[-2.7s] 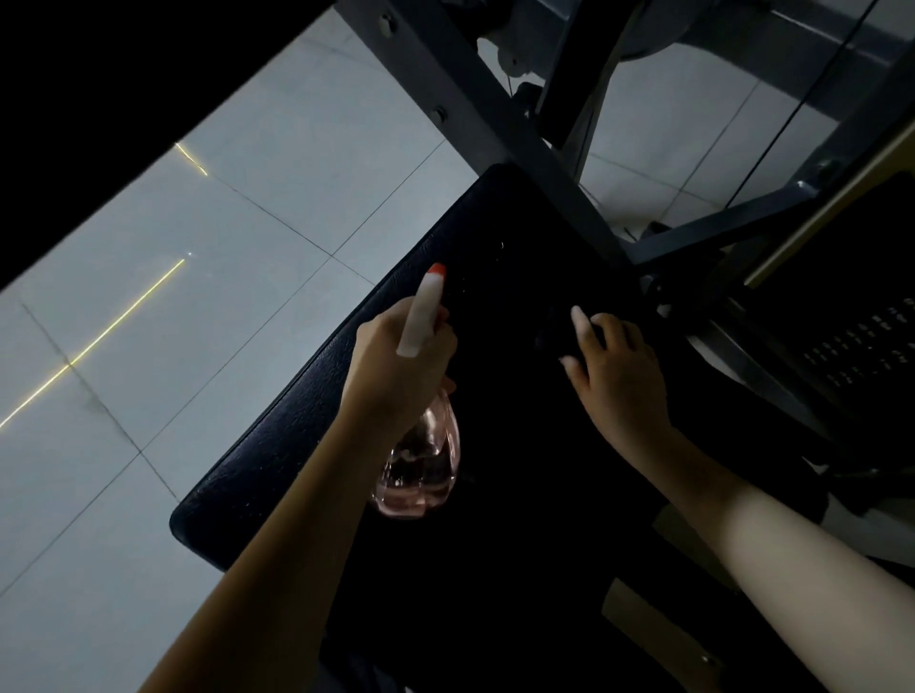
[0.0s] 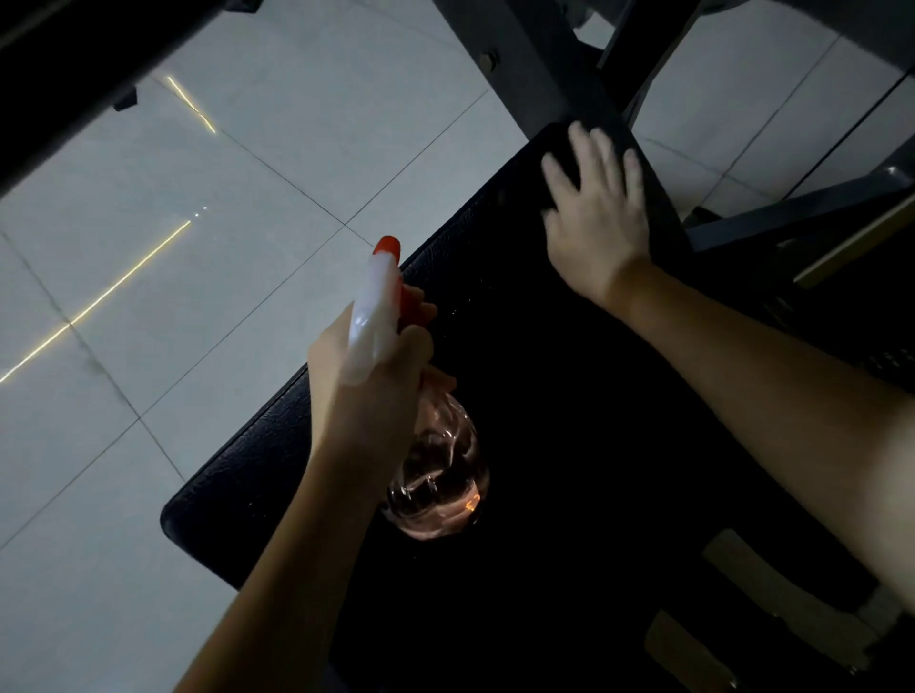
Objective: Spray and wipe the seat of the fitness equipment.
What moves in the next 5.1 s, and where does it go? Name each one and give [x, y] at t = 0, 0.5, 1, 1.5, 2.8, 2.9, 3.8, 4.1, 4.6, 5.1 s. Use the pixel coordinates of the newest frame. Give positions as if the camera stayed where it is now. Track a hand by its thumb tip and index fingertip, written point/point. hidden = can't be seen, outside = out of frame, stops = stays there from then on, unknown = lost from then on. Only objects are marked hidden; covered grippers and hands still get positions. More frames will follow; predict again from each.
pink spray bottle with white and red nozzle: [415, 417] [369, 478] [318, 545] [297, 585] outside outside outside outside outside outside
black cleaning cloth: [583, 186] [509, 227] [505, 305] [437, 325] [433, 376] [399, 422] [310, 475] [299, 423] [186, 500] [344, 465]
right hand: [550, 201]/[552, 138] [515, 243]/[484, 188] [472, 329]/[463, 276] [395, 356]/[386, 296] [392, 389]/[411, 323] [379, 452]/[362, 383] [291, 520]/[262, 460] [278, 451]/[262, 378] [195, 538]/[141, 491] [320, 498]/[283, 436]

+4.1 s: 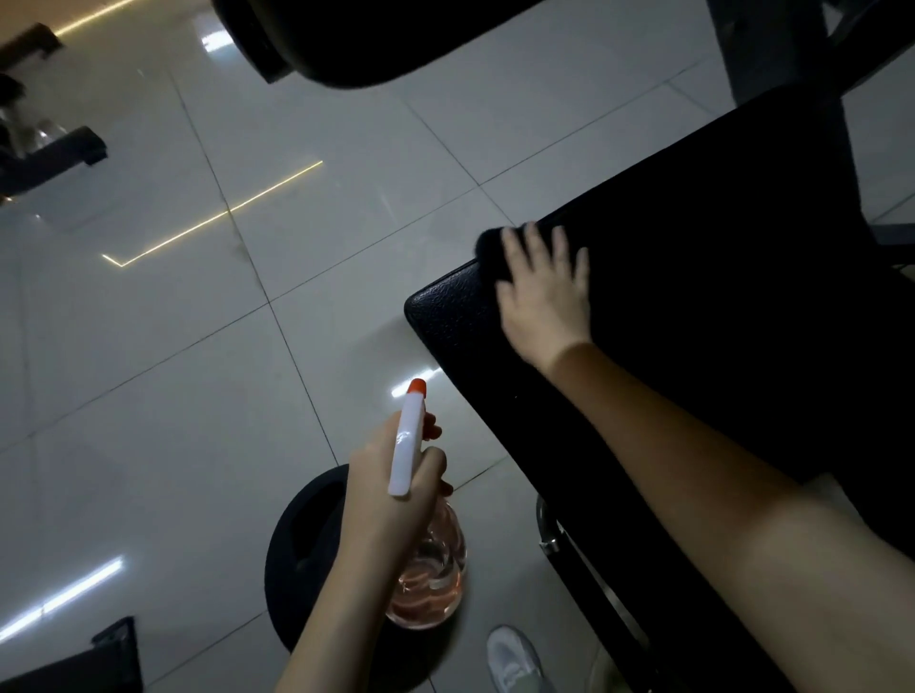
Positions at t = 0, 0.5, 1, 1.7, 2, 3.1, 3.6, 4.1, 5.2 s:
pink spray bottle with white and red nozzle: [420, 522] [407, 529] [413, 523] [437, 554] [433, 569] outside outside outside outside
black cleaning cloth: [523, 264] [427, 296] [545, 307] [574, 360] [574, 394] [686, 414] [741, 471] [753, 509] [795, 630]
left hand: [433, 451]/[446, 426] [418, 456]/[428, 425] [428, 443]/[436, 426] [464, 477]/[475, 448] [460, 487]/[470, 453] [580, 596]/[571, 614] [639, 683]/outside outside outside
right hand: [502, 280]/[507, 222] [426, 325]/[398, 280] [518, 328]/[504, 273] [580, 391]/[555, 346] [566, 431]/[545, 376] [672, 434]/[653, 387] [707, 482]/[693, 432] [714, 516]/[702, 466] [754, 631]/[765, 588]

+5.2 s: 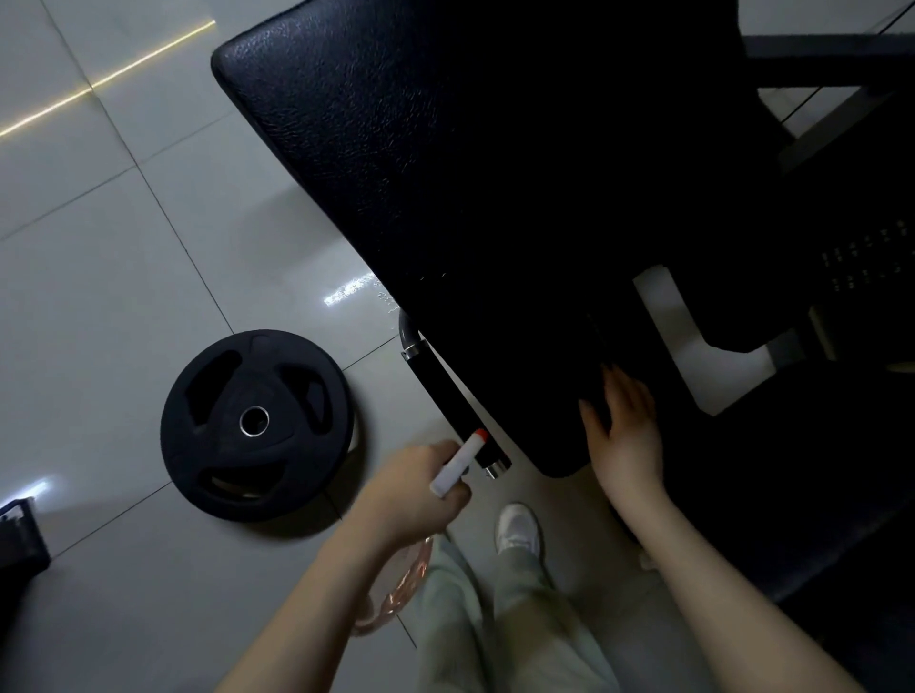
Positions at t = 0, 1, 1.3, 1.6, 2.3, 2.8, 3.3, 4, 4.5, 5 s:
pink spray bottle with white and red nozzle: [409, 546] [393, 532] [376, 537] [370, 536] [350, 516] [338, 506] [312, 464] [316, 456] [320, 458] [339, 452]
black cleaning cloth: [615, 400] [574, 436] [545, 402] [576, 412] [558, 331] [464, 293] [467, 312] [388, 182] [472, 194] [512, 302]
left hand: [462, 477]/[457, 478] [439, 468]/[445, 463] [422, 468]/[427, 468] [413, 470]/[423, 461] [393, 449]/[402, 439] [380, 437]/[386, 428] [342, 385]/[349, 369] [342, 383]/[351, 359] [343, 387]/[356, 349] [361, 381]/[377, 347]
right hand: [582, 404]/[599, 373] [535, 423]/[578, 392] [508, 408]/[526, 360] [536, 404]/[570, 364] [514, 336]/[526, 287] [442, 309]/[429, 259] [412, 328]/[437, 275] [379, 212]/[343, 159] [454, 213]/[443, 162] [476, 302]/[494, 255]

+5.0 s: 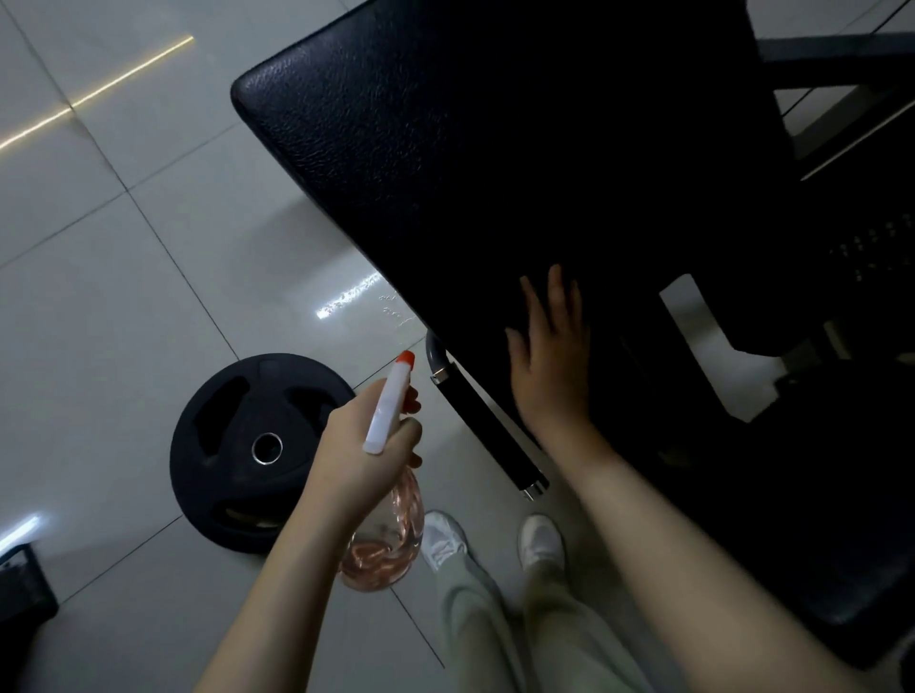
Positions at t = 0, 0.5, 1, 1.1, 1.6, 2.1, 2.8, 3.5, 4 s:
pink spray bottle with white and red nozzle: [387, 492] [417, 513] [452, 520] [461, 520] [481, 494] [400, 487] [388, 339] [437, 239] [476, 145]
black cleaning cloth: [548, 321] [555, 412] [637, 467] [649, 472] [624, 438] [602, 413] [597, 322] [608, 341] [610, 339]
left hand: [405, 414]/[417, 378] [441, 434]/[449, 420] [483, 447]/[488, 428] [499, 444]/[495, 437] [512, 422]/[520, 404] [452, 416]/[462, 403] [467, 272]/[478, 275] [529, 194]/[524, 205] [585, 98]/[596, 108]
right hand: [511, 324]/[526, 274] [524, 422]/[536, 369] [600, 468]/[610, 424] [616, 454]/[632, 423] [586, 435]/[606, 391] [580, 396]/[610, 366] [560, 320]/[584, 286] [576, 333]/[605, 299] [578, 330]/[605, 299]

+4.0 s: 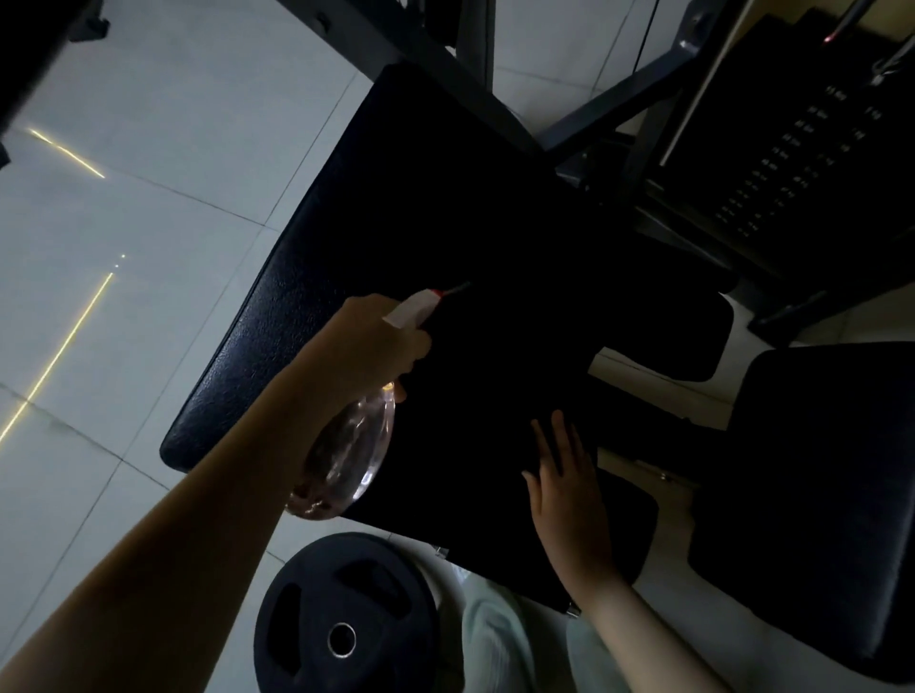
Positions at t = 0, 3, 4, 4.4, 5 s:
pink spray bottle with white and red nozzle: [357, 421] [305, 363] [316, 372] stops
black cleaning cloth: [558, 460] [531, 317] [458, 389] [471, 388] [499, 405]
left hand: [421, 336]/[435, 333] [335, 301]/[345, 278] [335, 303]/[343, 307] [330, 302]/[340, 303] [370, 295]/[380, 302]
right hand: [527, 467]/[537, 423] [491, 313]/[499, 279] [433, 400]/[424, 356] [441, 390]/[452, 344] [469, 410]/[467, 372]

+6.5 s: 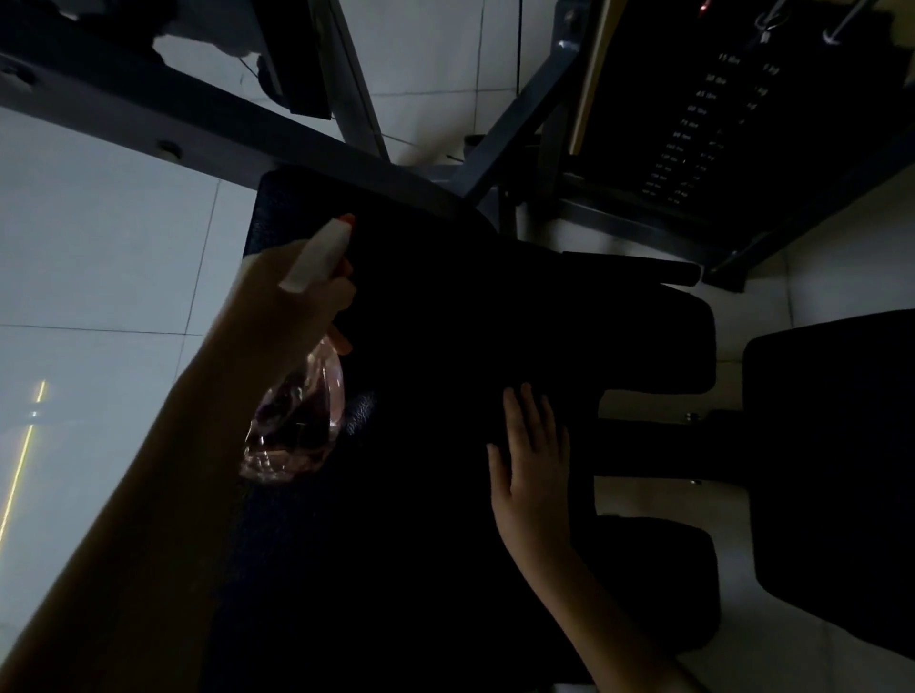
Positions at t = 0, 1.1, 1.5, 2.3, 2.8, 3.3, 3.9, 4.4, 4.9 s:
pink spray bottle with white and red nozzle: [303, 372] [304, 372] [318, 355] [329, 357] [323, 356] [318, 351] [359, 367] [396, 376] [451, 370]
black cleaning cloth: [529, 432] [430, 360] [552, 352] [532, 253] [502, 250] [480, 257] [525, 362] [677, 357] [735, 340]
left hand: [350, 278]/[357, 267] [330, 279]/[334, 287] [348, 261]/[356, 261] [356, 276]/[365, 275] [347, 271]/[357, 267] [338, 266]/[354, 229] [414, 295]/[422, 275] [506, 348]/[494, 350] [571, 352]/[566, 347]
right hand: [495, 434]/[509, 382] [400, 374]/[391, 326] [522, 352]/[524, 306] [514, 255]/[534, 215] [476, 250]/[487, 209] [458, 269]/[460, 225] [490, 366]/[483, 330] [654, 340]/[664, 310] [729, 348]/[730, 330]

